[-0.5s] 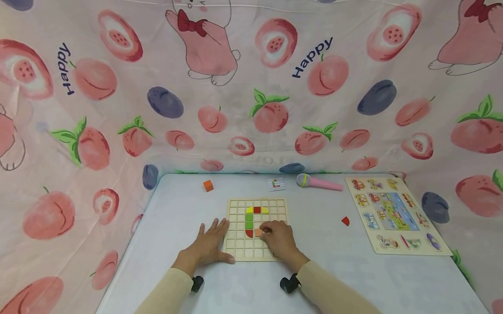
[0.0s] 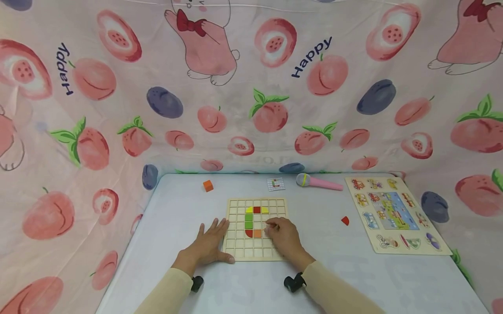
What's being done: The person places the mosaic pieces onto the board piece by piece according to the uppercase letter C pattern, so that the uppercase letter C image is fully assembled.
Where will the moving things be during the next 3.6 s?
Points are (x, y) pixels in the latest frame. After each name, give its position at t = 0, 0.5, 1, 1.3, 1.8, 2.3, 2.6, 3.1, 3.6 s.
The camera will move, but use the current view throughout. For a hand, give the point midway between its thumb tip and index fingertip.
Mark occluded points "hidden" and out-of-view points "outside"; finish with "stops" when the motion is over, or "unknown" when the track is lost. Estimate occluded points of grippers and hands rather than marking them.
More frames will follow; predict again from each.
red quarter-circle mosaic tile: (345, 220) (345, 220) (344, 222) (337, 224) (335, 225) (332, 226) (333, 225) (325, 220) (292, 223)
right hand: (267, 226) (318, 211) (344, 221) (340, 223) (335, 226) (333, 226) (334, 226) (326, 221) (292, 224)

